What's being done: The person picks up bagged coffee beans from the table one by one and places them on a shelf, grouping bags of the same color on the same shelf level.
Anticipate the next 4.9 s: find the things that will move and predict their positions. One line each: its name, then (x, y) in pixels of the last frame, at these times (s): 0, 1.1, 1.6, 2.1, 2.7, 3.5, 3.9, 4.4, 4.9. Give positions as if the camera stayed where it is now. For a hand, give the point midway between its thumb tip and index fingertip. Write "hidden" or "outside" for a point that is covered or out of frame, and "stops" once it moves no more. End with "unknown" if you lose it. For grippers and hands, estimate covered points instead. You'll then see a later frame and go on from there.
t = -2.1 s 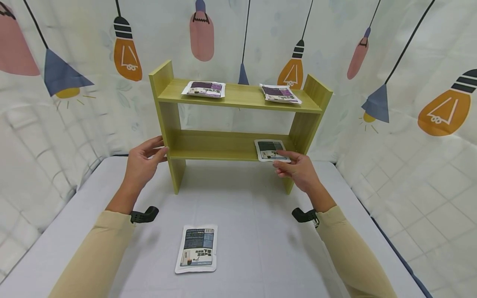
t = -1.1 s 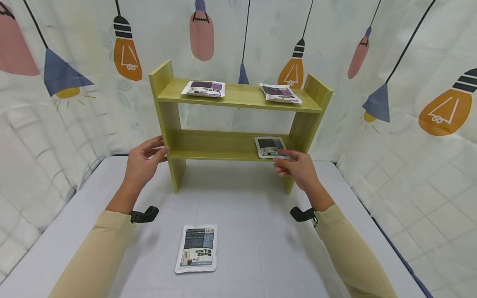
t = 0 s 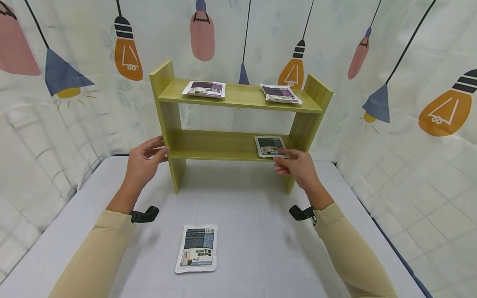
right hand: (269, 155) (262, 159) (248, 175) (231, 197) (211, 225) (198, 241) (194, 245) stops

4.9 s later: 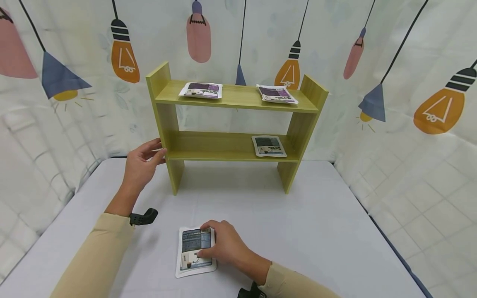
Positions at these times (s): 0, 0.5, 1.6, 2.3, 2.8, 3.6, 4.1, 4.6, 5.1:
white and dark blue coffee bag: (196, 251) (195, 252) (193, 250) (194, 250) (195, 248) (194, 243) (195, 239) (194, 234) (194, 228)
right hand: (189, 247) (187, 250) (186, 249) (185, 248) (186, 246) (185, 245) (185, 243) (185, 239) (185, 233)

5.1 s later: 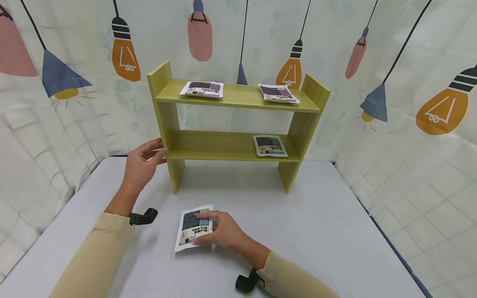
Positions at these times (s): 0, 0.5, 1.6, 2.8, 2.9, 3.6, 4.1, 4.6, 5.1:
white and dark blue coffee bag: (195, 228) (195, 220) (194, 202) (193, 179) (193, 177) (194, 170) (194, 166) (194, 165) (194, 161)
right hand: (186, 233) (186, 224) (187, 205) (186, 181) (186, 179) (188, 172) (187, 170) stops

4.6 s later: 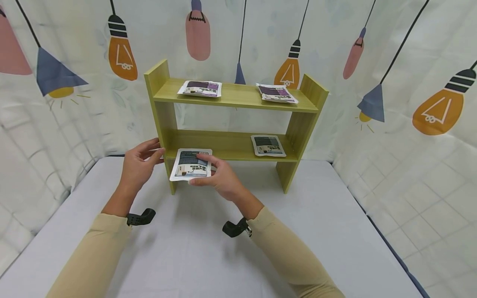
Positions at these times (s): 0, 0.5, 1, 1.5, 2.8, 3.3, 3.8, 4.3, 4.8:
white and dark blue coffee bag: (192, 165) (192, 161) (192, 158) (192, 156) (192, 150) (193, 149) stops
right hand: (184, 170) (184, 167) (184, 164) (184, 162) (184, 158) (184, 156) (184, 156) stops

